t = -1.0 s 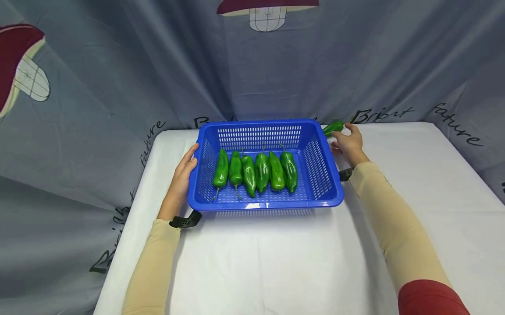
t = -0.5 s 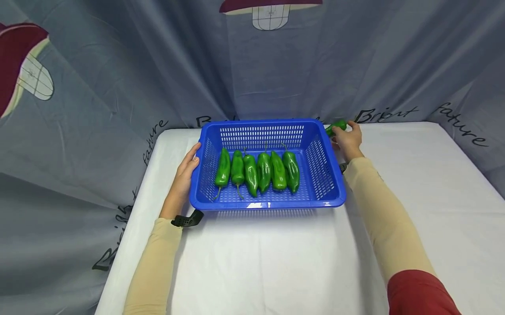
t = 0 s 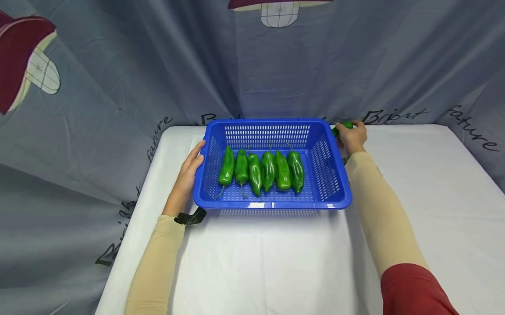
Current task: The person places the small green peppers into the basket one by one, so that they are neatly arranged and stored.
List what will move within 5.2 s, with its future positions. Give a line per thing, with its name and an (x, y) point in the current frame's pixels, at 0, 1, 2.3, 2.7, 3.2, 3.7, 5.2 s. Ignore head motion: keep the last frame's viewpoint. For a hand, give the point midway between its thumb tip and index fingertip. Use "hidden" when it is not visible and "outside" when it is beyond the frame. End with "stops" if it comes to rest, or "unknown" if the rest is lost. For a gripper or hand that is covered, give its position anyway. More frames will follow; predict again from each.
small green pepper: (342, 128) (342, 131) (350, 157) (352, 166) (353, 171) (366, 158) (319, 148)
right hand: (353, 122) (350, 126) (359, 147) (362, 156) (361, 161) (374, 144) (322, 133)

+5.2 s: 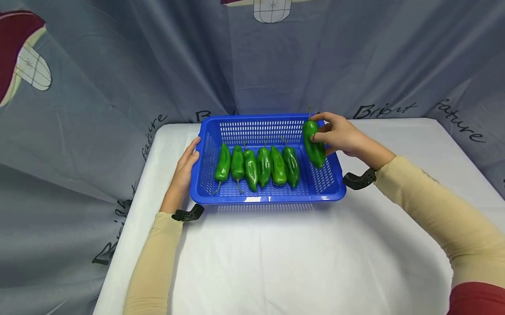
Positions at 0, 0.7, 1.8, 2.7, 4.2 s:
small green pepper: (313, 144) (307, 149) (305, 157) (305, 162) (306, 163)
right hand: (315, 128) (308, 136) (303, 144) (302, 143) (358, 142)

